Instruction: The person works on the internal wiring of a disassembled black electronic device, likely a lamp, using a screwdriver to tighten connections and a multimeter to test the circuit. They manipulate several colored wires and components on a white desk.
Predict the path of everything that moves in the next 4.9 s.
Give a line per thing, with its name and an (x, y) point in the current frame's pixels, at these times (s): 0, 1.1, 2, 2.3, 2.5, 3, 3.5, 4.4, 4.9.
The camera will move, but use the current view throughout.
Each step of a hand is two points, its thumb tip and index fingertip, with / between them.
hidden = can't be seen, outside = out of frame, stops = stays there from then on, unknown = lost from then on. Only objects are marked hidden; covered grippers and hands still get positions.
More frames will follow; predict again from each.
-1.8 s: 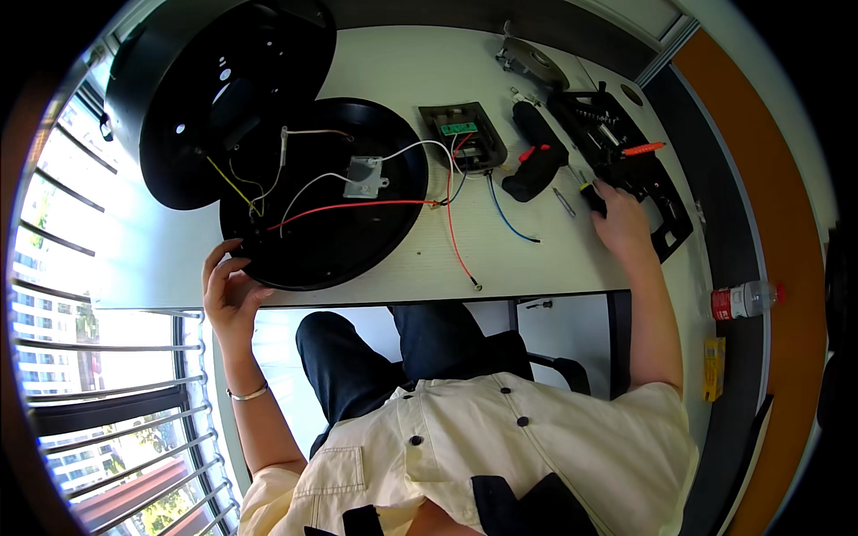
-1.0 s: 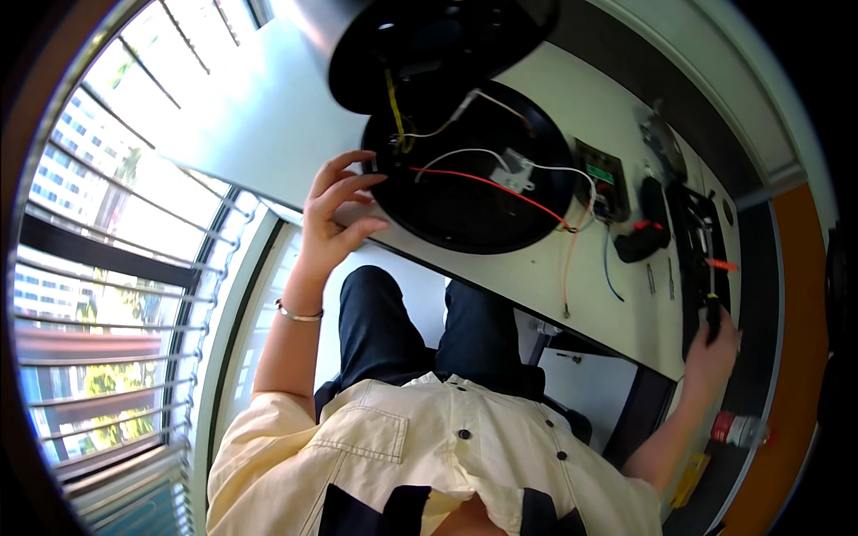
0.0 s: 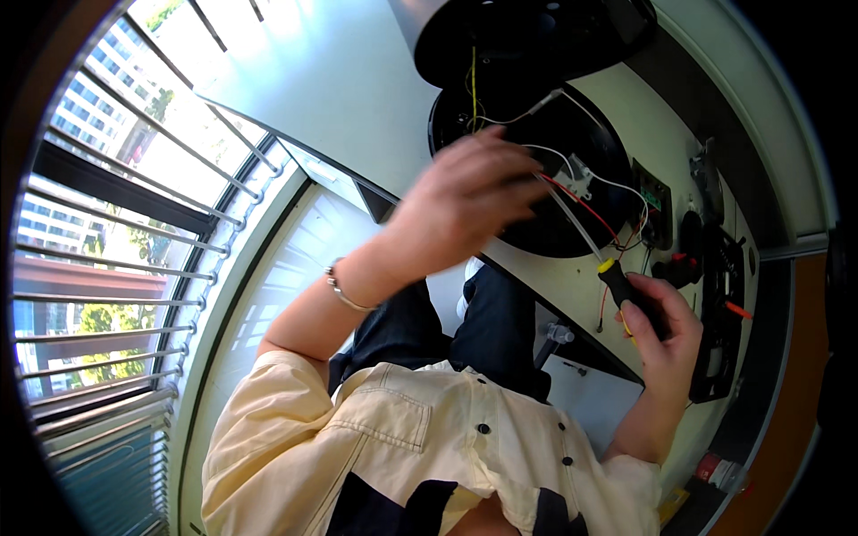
black and yellow screwdriver: (607, 268) (620, 298) (760, 302) (728, 335) (704, 351) (713, 355) (722, 362) (727, 364) (730, 363)
small silver metal clip: hidden (612, 212) (774, 234) (741, 268) (717, 283) (720, 273) (693, 269) stops
left hand: (520, 210)/(543, 188) (438, 184)/(431, 180) (642, 208)/(645, 218) (694, 226)/(697, 231) (715, 272)/(702, 246) (708, 259)/(693, 255) (681, 260)/(680, 243) (683, 251)/(686, 249) (708, 255)/(704, 251)
right hand: (626, 308)/(630, 280) (626, 335)/(636, 312) (765, 332)/(763, 314) (732, 360)/(732, 346) (707, 373)/(707, 360) (716, 378)/(716, 364) (724, 384)/(724, 372) (729, 385)/(729, 373) (731, 386)/(731, 373)

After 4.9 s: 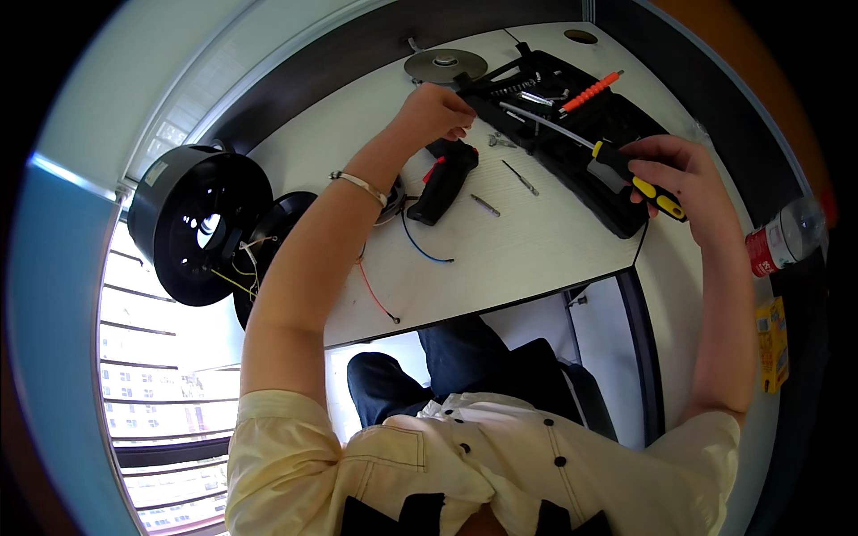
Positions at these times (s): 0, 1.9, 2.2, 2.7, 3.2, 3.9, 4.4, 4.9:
black and yellow screwdriver: (599, 150) (293, 337) (287, 356) (288, 345) (288, 349) (284, 349) (290, 344) (288, 343)
left hand: (472, 118)/(473, 118) (255, 507)/(230, 528) (276, 387)/(254, 372) (304, 351)/(282, 332) (304, 352)/(283, 334) (303, 347)/(283, 334) (298, 338)/(275, 320) (299, 333)/(287, 324)
right hand: (633, 164)/(624, 151) (337, 372)/(302, 350) (323, 380)/(283, 370) (323, 377)/(283, 367) (319, 384)/(285, 376) (303, 405)/(284, 358) (319, 388)/(291, 356) (323, 381)/(284, 363)

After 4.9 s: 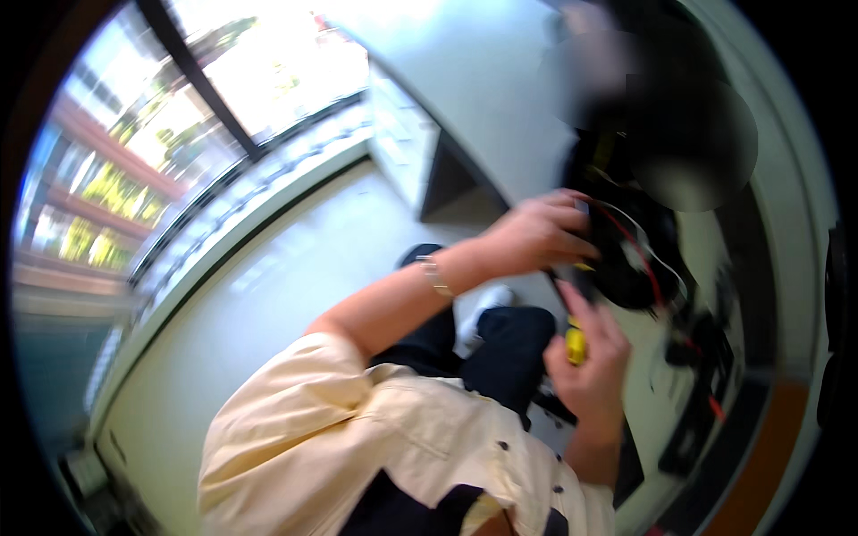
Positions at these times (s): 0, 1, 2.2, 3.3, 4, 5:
black and yellow screwdriver: (582, 269) hidden (603, 277) (602, 283) stops
left hand: (579, 267)/(597, 259) (621, 257)/(626, 256) (594, 273)/(614, 262) (593, 278)/(608, 272) (594, 284)/(609, 275) (581, 278)/(608, 277)
right hand: (564, 342)/(574, 284) (594, 321)/(618, 276) (589, 326)/(608, 273) (593, 330)/(612, 280) (590, 346)/(615, 290) (589, 340)/(613, 286)

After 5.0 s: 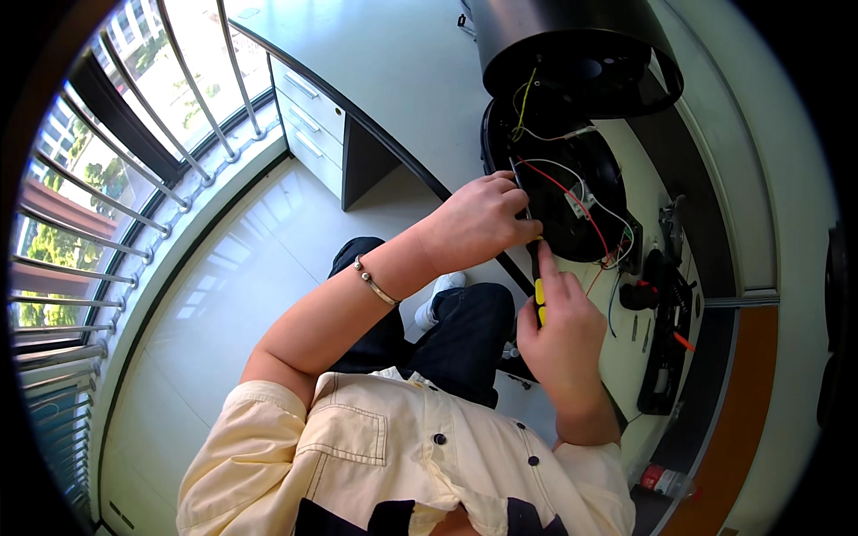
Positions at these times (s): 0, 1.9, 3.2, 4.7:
left hand: (510, 235)/(540, 229) (504, 214)/(526, 198) (506, 218)/(527, 201) (515, 226)/(534, 211)
right hand: (533, 301)/(548, 238) (539, 306)/(547, 252) (523, 316)/(551, 255) (529, 311)/(533, 248)

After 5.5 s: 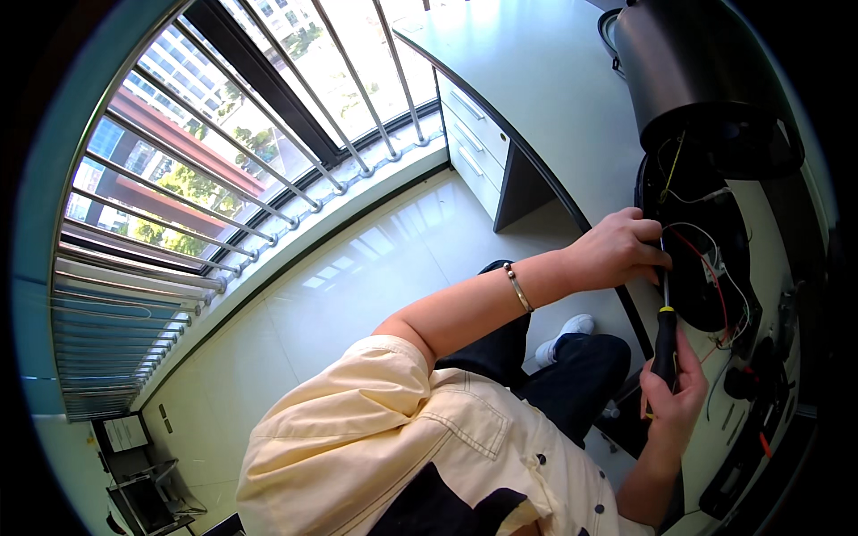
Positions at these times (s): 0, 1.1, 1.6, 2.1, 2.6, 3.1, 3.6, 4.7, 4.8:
right hand: (651, 374)/(666, 323) (657, 374)/(677, 327) (641, 369)/(690, 309) (641, 375)/(660, 318) (655, 368)/(674, 317) (657, 363)/(663, 317) (646, 372)/(670, 323) (692, 360)/(692, 319) (690, 360)/(690, 317)

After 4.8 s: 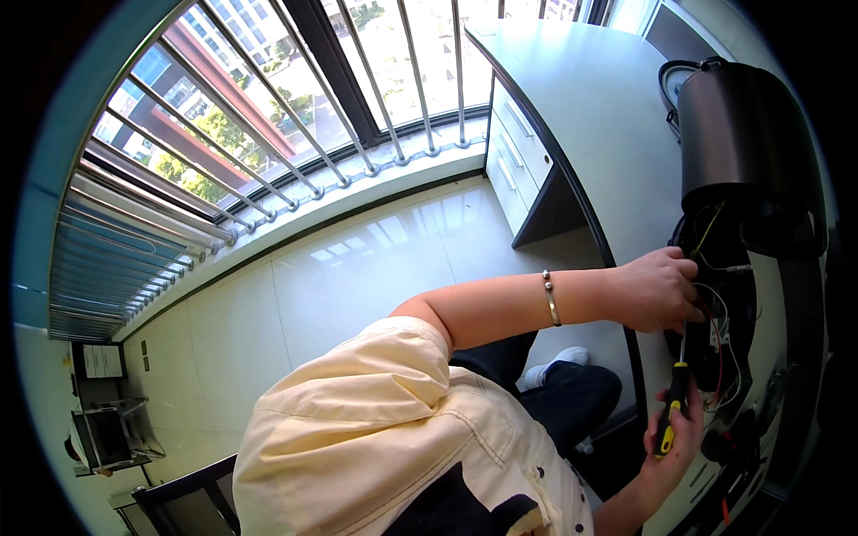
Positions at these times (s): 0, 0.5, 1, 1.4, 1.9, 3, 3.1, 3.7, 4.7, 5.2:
black and yellow screwdriver: (681, 367) (680, 364) (675, 359) (673, 357) (669, 352) (675, 354) (673, 354) (669, 349) (666, 355) (668, 358)
left hand: (676, 335)/(691, 321) (674, 344)/(678, 330) (664, 316)/(686, 292) (666, 294)/(686, 286) (656, 336)/(682, 337) (658, 309)/(667, 276) (659, 308)/(667, 277) (656, 310)/(680, 303) (657, 318)/(680, 308) (658, 322)/(680, 310)
right hand: (680, 411)/(688, 371) (693, 413)/(686, 372) (671, 413)/(672, 363) (650, 403)/(669, 362) (633, 408)/(677, 356) (630, 410)/(674, 374) (629, 411)/(671, 373) (632, 407)/(692, 360) (632, 418)/(664, 362) (641, 422)/(684, 378)

